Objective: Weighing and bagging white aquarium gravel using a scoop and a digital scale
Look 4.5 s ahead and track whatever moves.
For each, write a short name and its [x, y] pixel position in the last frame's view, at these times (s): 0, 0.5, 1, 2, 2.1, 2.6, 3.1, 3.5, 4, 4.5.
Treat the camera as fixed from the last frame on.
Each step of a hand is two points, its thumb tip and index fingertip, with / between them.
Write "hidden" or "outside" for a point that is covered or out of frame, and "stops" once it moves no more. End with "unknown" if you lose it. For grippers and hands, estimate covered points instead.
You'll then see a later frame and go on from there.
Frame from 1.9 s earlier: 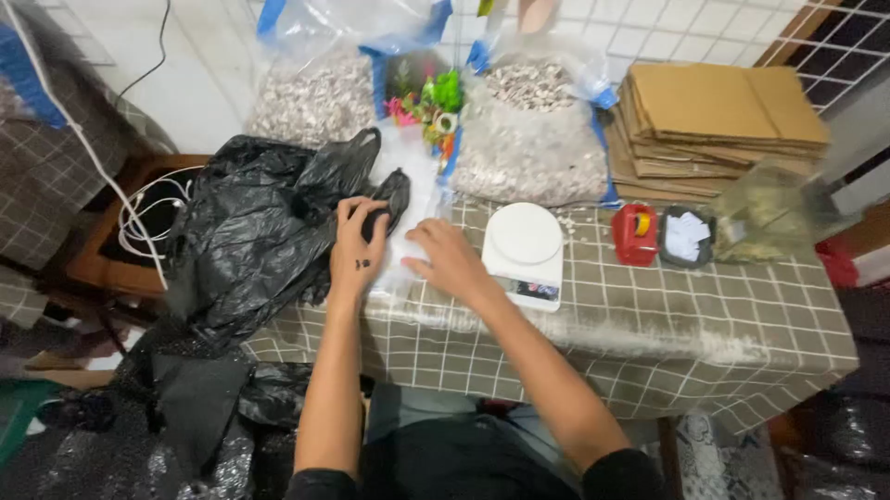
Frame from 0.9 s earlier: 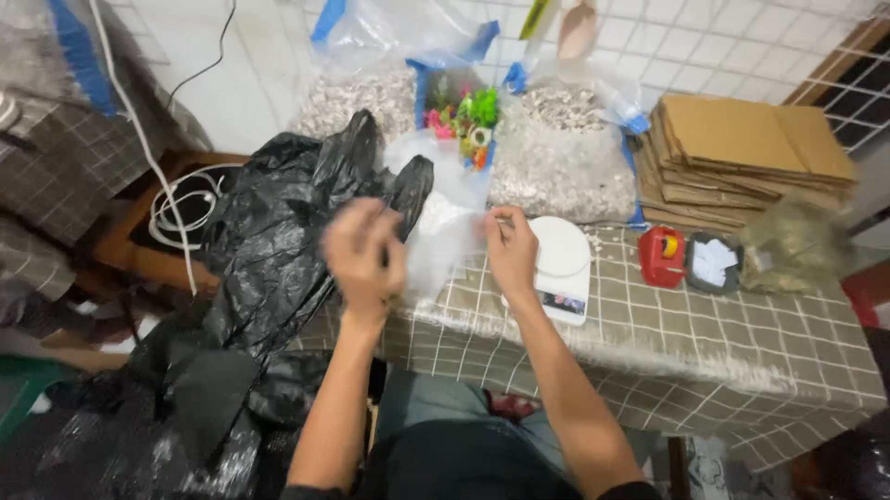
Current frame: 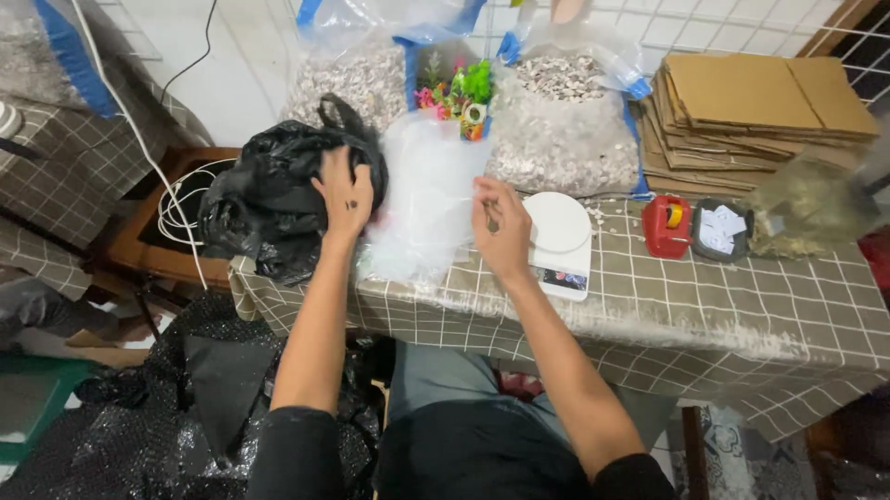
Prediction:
small clear plastic bag: [434, 178] [520, 140] [537, 138] [562, 176] [555, 152] [565, 155] [541, 159] [529, 173] [534, 164] [538, 180]
left hand: [359, 166]/[349, 141] [371, 168]/[362, 159] [514, 131]/[510, 97] [543, 171]/[542, 162] [527, 159]/[523, 151] [533, 153]/[525, 132] [548, 159]/[544, 155] [514, 157]/[502, 146] [536, 165]/[537, 160] [517, 168]/[509, 163]
right hand: [474, 202]/[475, 200] [544, 158]/[542, 158] [575, 152]/[572, 153] [591, 153]/[590, 132] [587, 160]/[582, 155] [620, 153]/[623, 154] [548, 165]/[557, 172] [547, 195]/[562, 200] [536, 181]/[544, 171] [561, 166]/[570, 159]

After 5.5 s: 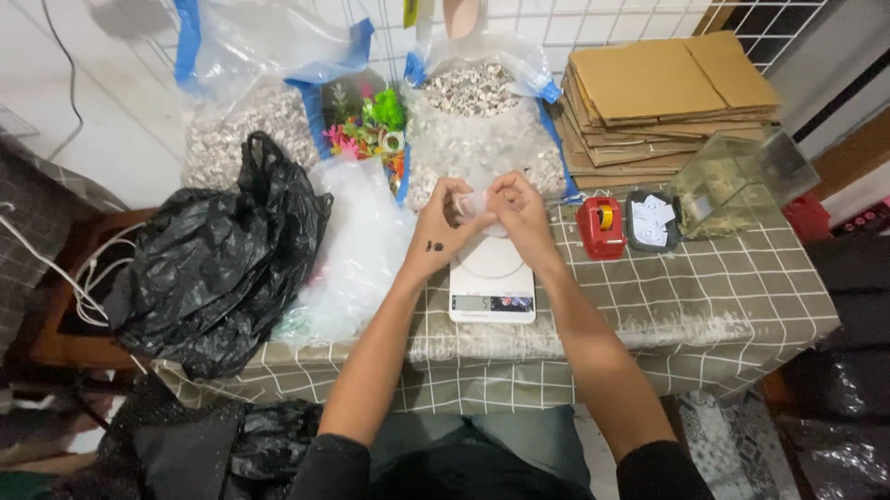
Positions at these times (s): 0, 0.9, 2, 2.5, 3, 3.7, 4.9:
small clear plastic bag: [476, 208] [428, 131] [424, 105] [447, 114] [440, 101] [449, 102] [424, 84]
pale pink plastic scoop: [460, 15] [460, 15] outside [460, 0] [510, 91] [509, 87] [485, 110]
left hand: [491, 215]/[469, 192] [413, 135]/[405, 119] [417, 113]/[409, 103] [441, 109]/[441, 99] [422, 87]/[427, 92] [439, 81]/[440, 88] [408, 80]/[412, 56]
right hand: [487, 195]/[491, 190] [427, 136]/[434, 97] outside outside [513, 58]/[521, 72] [541, 55]/[533, 70] [498, 75]/[506, 88]

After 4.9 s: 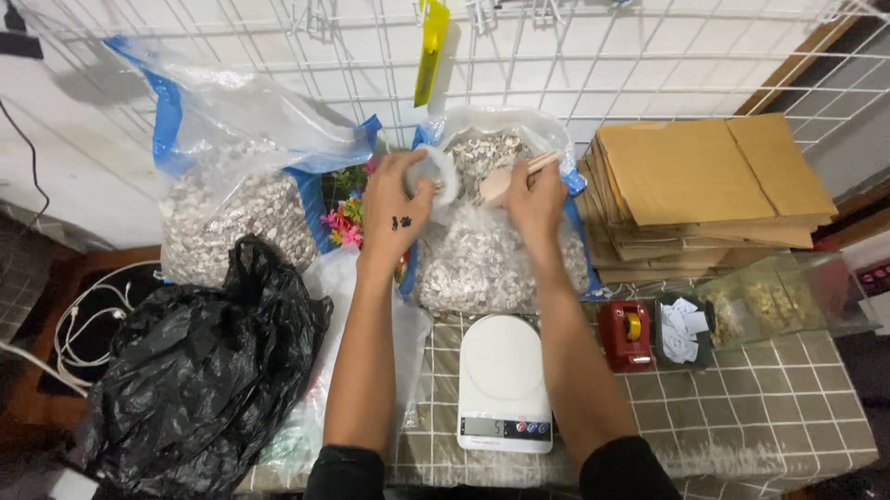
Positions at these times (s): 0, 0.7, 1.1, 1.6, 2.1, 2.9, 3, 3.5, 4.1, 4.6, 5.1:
small clear plastic bag: [438, 185] [474, 188] [457, 179] [474, 185] [478, 176] [478, 179] [478, 178] [475, 192] [476, 178] [466, 180] [474, 175]
pale pink plastic scoop: [502, 182] [524, 148] [544, 167] [524, 167] [553, 149] [528, 145] [534, 142] [492, 159] [520, 174] [518, 166] [535, 135]
left hand: [420, 181]/[426, 151] [457, 183]/[464, 155] [440, 178]/[444, 149] [460, 188]/[471, 154] [460, 179]/[469, 143] [468, 179]/[464, 137] [470, 179]/[464, 139] [467, 184]/[468, 145] [463, 179]/[463, 136] [452, 175]/[454, 123] [460, 180]/[459, 136]
right hand: [521, 161]/[530, 174] [564, 136]/[557, 141] [569, 146]/[569, 145] [542, 154]/[540, 158] [591, 134]/[583, 147] [571, 132]/[562, 142] [578, 127]/[568, 138] [485, 168]/[489, 161] [520, 162]/[532, 171] [536, 159]/[534, 163] [576, 129]/[572, 138]

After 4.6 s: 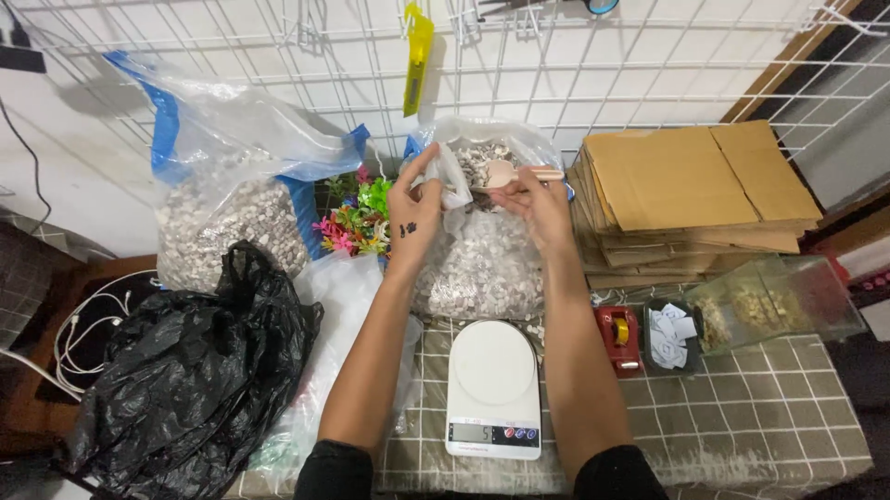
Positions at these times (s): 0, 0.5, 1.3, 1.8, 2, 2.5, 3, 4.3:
small clear plastic bag: [451, 187] [460, 184] [448, 185] [462, 191] [455, 188] [476, 194] [468, 190] [443, 191]
pale pink plastic scoop: [505, 175] [519, 145] [522, 179] [494, 180] [504, 174] [511, 159] [478, 166] [506, 167]
left hand: [436, 183]/[438, 133] [446, 188]/[445, 146] [429, 186]/[434, 141] [443, 192]/[452, 150] [437, 189]/[444, 147] [459, 194]/[469, 149] [451, 194]/[457, 147] [427, 185]/[434, 146]
right hand: [522, 168]/[521, 171] [558, 138]/[555, 147] [525, 166]/[536, 176] [510, 168]/[510, 173] [537, 159]/[534, 170] [544, 143]/[542, 144] [486, 164]/[488, 163] [533, 160]/[523, 170]

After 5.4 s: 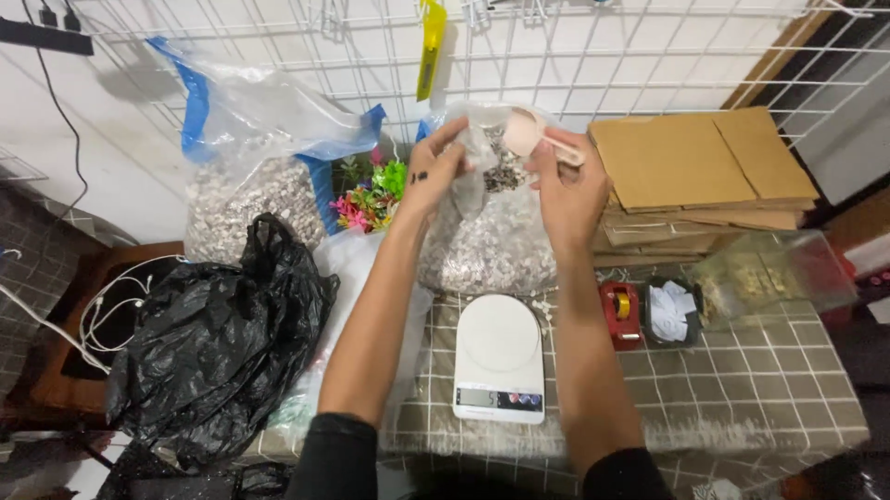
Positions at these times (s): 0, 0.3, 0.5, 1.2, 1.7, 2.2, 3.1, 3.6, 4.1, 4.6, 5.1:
small clear plastic bag: [469, 174] [465, 175] [453, 206] [503, 330] [461, 328] [419, 319] [416, 315] [430, 325] [433, 326] [436, 322] [493, 314]
pale pink plastic scoop: [526, 135] [529, 175] [536, 181] [529, 241] [540, 271] [529, 319] [512, 347] [581, 244] [522, 346] [504, 337] [573, 258]
left hand: [460, 150]/[465, 118] [446, 149]/[454, 112] [434, 181]/[451, 137] [479, 308]/[506, 266] [439, 298]/[449, 262] [396, 304]/[387, 267] [394, 305]/[352, 265] [417, 294]/[409, 275] [415, 293]/[417, 277] [424, 286]/[428, 269] [487, 273]/[491, 250]
right hand: [544, 145]/[547, 132] [546, 194]/[552, 190] [550, 216]/[560, 198] [564, 272]/[552, 262] [573, 301]/[578, 307] [520, 359]/[532, 345] [510, 414]/[535, 357] [546, 277]/[563, 273] [505, 422]/[525, 352] [513, 401]/[530, 360] [540, 301]/[541, 287]

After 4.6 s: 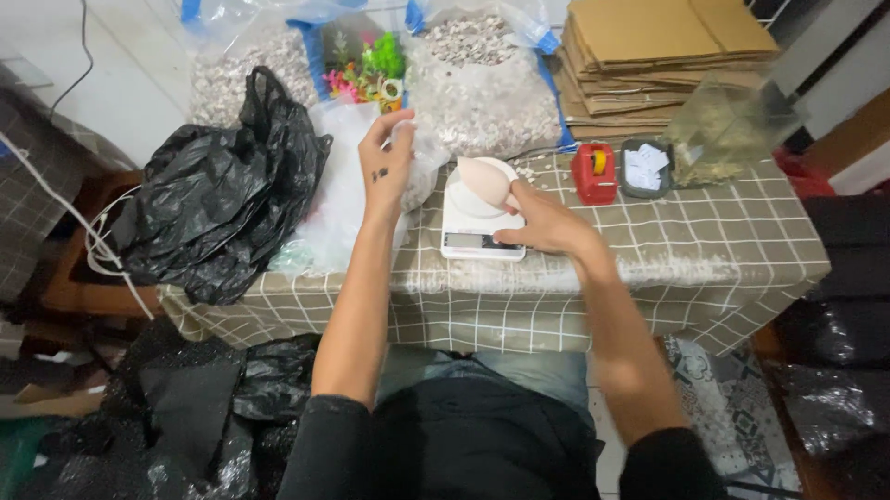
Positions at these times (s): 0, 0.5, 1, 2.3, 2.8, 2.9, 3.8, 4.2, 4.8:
small clear plastic bag: [421, 167] [470, 133] [496, 161] [486, 163] [495, 177] [494, 181] [498, 171] [497, 176] [496, 159]
pale pink plastic scoop: [485, 182] [545, 84] [549, 50] [561, 111] [506, 149] [508, 150] [516, 160] [514, 166] [518, 142]
left hand: [408, 126]/[412, 112] [464, 87]/[467, 62] [505, 93]/[509, 63] [458, 134]/[466, 127] [489, 125]/[491, 121] [497, 132]/[499, 129] [494, 201]/[477, 150] [489, 203]/[480, 142] [506, 202]/[501, 116]
right hand: [494, 240]/[510, 209] [515, 128]/[518, 126] [512, 101]/[511, 94] [582, 139]/[593, 132] [514, 152]/[529, 148] [507, 150]/[518, 150] [519, 143]/[527, 152] [542, 145]/[542, 159] [550, 123]/[550, 136]

